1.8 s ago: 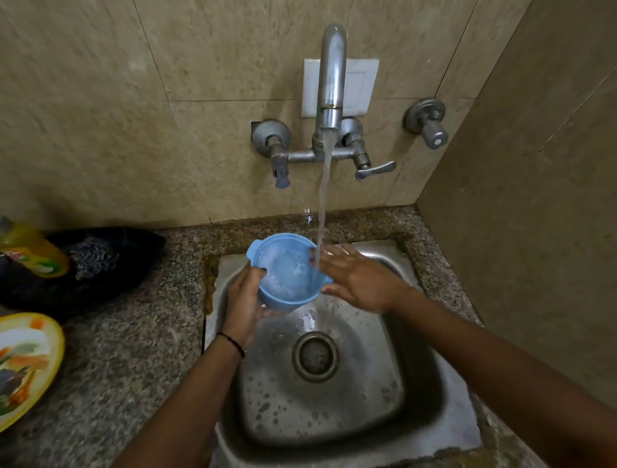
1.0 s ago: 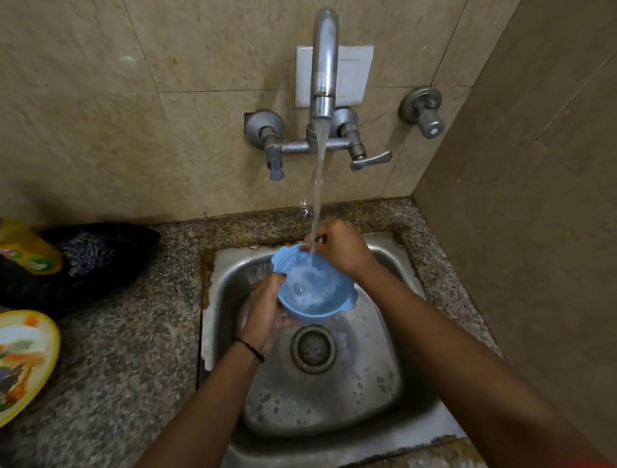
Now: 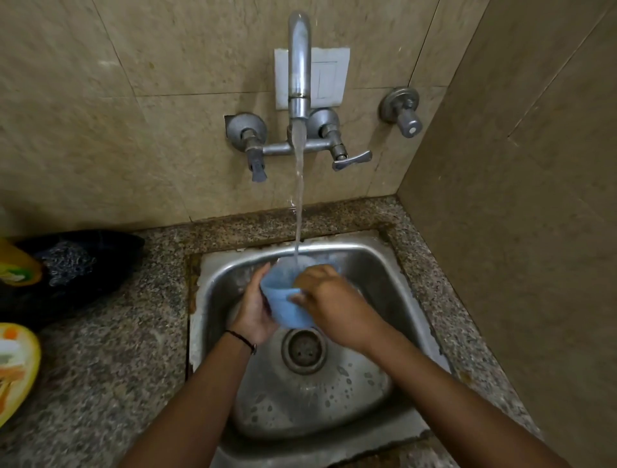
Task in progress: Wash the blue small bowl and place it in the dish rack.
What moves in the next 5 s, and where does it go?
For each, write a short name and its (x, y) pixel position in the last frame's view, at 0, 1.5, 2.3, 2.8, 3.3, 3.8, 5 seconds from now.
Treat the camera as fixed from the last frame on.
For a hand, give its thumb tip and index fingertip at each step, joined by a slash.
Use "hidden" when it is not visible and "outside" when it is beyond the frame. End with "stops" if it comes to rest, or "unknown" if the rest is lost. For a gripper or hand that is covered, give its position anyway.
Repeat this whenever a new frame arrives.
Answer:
small blue plastic bowl: (293, 290) (304, 278) (286, 268) (313, 299) (303, 282) (291, 273) (289, 270)
left hand: (273, 265)/(296, 270) (302, 296)/(306, 273) (279, 269)/(292, 260) (305, 284)/(315, 270) (290, 263)/(304, 261) (273, 261)/(288, 260) (282, 258)/(293, 248)
right hand: (292, 294)/(294, 295) (306, 233)/(303, 245) (291, 262)/(287, 241) (312, 252)/(308, 268) (303, 249)/(301, 247) (296, 238)/(295, 232) (287, 276)/(298, 237)

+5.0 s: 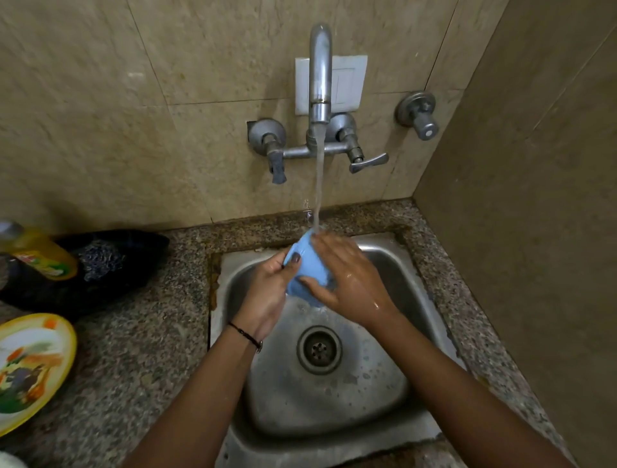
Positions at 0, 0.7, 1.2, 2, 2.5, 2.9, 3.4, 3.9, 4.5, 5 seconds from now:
small blue plastic bowl: (308, 268) (309, 263) (306, 271) (301, 271) (309, 275) (323, 258) (313, 254) (325, 268) (329, 262) (316, 253)
left hand: (301, 256)/(311, 247) (281, 252)/(293, 245) (277, 270)/(295, 265) (261, 260)/(287, 259) (275, 258)/(299, 271) (301, 267)/(307, 240) (295, 273)/(291, 252) (301, 286)/(303, 266) (318, 266)/(312, 251) (313, 262)/(300, 248)
right hand: (305, 273)/(316, 237) (341, 233)/(330, 240) (290, 265)/(296, 236) (326, 239)/(316, 251) (302, 258)/(298, 251) (316, 300)/(296, 279) (312, 310)/(310, 298) (306, 302)/(300, 289) (351, 231)/(340, 226) (360, 163)/(357, 158)

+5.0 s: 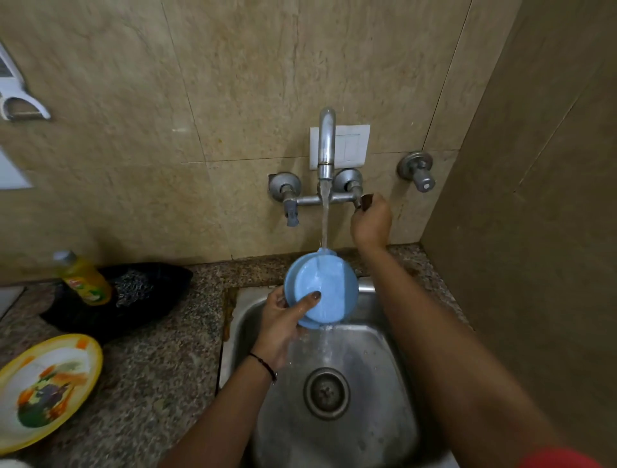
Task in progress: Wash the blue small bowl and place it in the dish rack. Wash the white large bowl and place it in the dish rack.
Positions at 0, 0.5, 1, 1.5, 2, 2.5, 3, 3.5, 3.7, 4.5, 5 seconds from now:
small blue plastic bowl: (321, 289) (316, 298) (325, 365) (312, 338) outside outside outside outside outside outside hidden
large white scalloped bowl: (12, 464) (12, 464) (12, 464) (12, 464) (12, 464) (12, 464) (12, 464) (12, 464) (12, 464) outside (295, 416)
left hand: (318, 296)/(308, 283) (308, 307)/(300, 294) (316, 383)/(309, 360) (301, 367)/(291, 345) outside outside outside outside outside outside (244, 417)/(263, 401)
right hand: (364, 211)/(362, 206) (340, 248)/(336, 264) (337, 367)/(339, 352) (324, 386)/(334, 342) outside outside outside outside outside outside/(50, 452) (331, 346)/(323, 331)

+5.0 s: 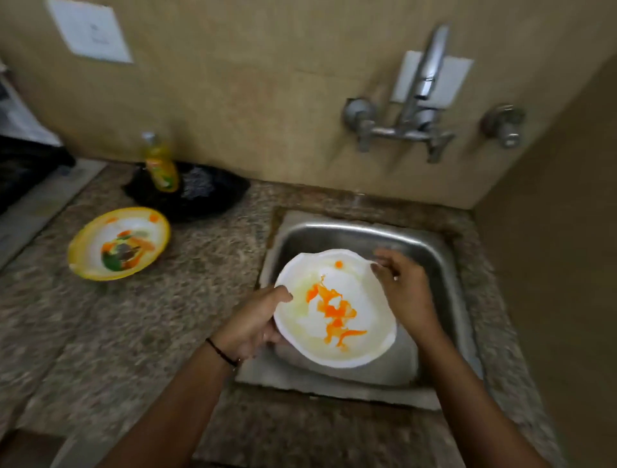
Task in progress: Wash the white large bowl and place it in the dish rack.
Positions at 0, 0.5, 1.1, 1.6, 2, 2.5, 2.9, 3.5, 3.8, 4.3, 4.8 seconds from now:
large white scalloped bowl: (335, 308) (377, 236) (385, 234) (369, 235) (375, 240) (353, 239) (368, 248) (355, 248) (354, 247) (359, 245) (349, 249)
left hand: (291, 298)/(306, 293) (352, 244)/(362, 229) (351, 207)/(370, 222) (338, 204)/(354, 219) (341, 216)/(349, 224) (320, 211)/(339, 218) (333, 218)/(350, 228) (326, 218)/(335, 229) (321, 220)/(331, 230) unknown
right hand: (376, 265)/(371, 252) (437, 138)/(440, 134) (368, 224)/(396, 205) (377, 249)/(376, 233) (336, 233)/(347, 215) (378, 270)/(376, 263) (336, 241)/(350, 211) (370, 252)/(404, 239) (371, 250)/(387, 255) (326, 227)/(334, 215) (375, 278)/(370, 268)

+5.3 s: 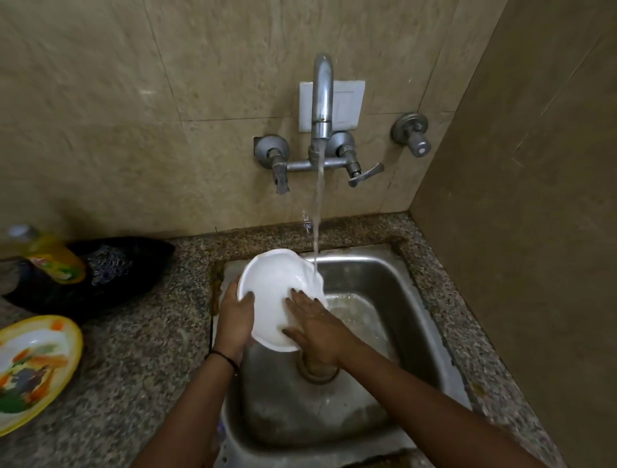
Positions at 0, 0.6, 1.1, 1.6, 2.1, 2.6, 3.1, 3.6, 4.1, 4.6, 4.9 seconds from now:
large white scalloped bowl: (281, 299) (324, 283) (308, 280) (313, 282) (296, 284) (316, 285) (321, 274) (322, 269) (313, 259) (316, 276) (308, 270)
left hand: (252, 290)/(249, 273) (274, 275)/(295, 280) (262, 269)/(276, 271) (267, 273)/(282, 273) (256, 278)/(264, 277) (259, 274)/(301, 282) (294, 237)/(313, 243) (284, 239)/(306, 244) (274, 227)/(295, 230) (296, 248)/(306, 253) (285, 241)/(302, 260)
right hand: (286, 326)/(289, 291) (296, 285)/(310, 250) (330, 323)/(328, 318) (304, 280)/(305, 244) (328, 260)/(343, 265) (351, 292)/(345, 282) (347, 271)/(339, 249) (303, 262)/(292, 242) (340, 245)/(322, 254) (330, 218)/(317, 222) (308, 248)/(299, 226)

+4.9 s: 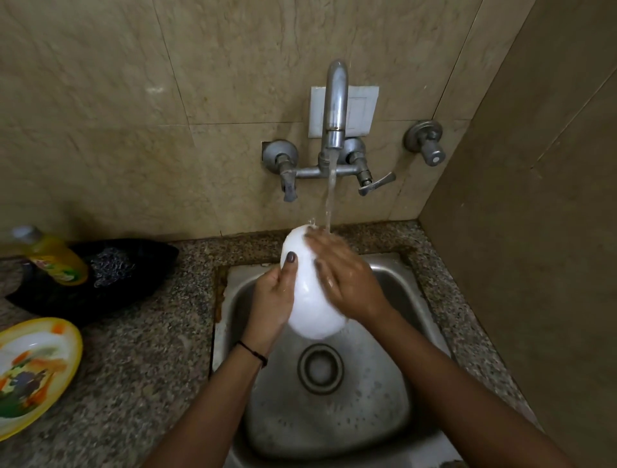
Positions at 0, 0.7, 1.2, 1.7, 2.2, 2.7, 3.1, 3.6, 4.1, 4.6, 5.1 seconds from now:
large white scalloped bowl: (314, 283) (325, 275) (319, 284) (315, 282) (310, 281) (303, 290) (315, 292) (314, 290) (330, 295) (327, 292) (307, 302)
left hand: (292, 252)/(308, 272) (316, 266)/(326, 276) (330, 303)/(330, 275) (322, 305)/(322, 275) (276, 269)/(306, 270) (269, 271)/(303, 267) (284, 275)/(306, 278) (275, 281)/(294, 275) (299, 295)/(303, 268) (289, 268)/(295, 261) (270, 273)/(275, 265)
right hand: (316, 260)/(306, 236) (335, 255)/(326, 263) (321, 242)/(309, 228) (332, 235)/(321, 227) (284, 309)/(285, 270) (302, 284)/(318, 246) (293, 290)/(288, 264) (343, 233)/(336, 248) (317, 290)/(319, 258) (287, 291)/(306, 257) (363, 313)/(343, 304)

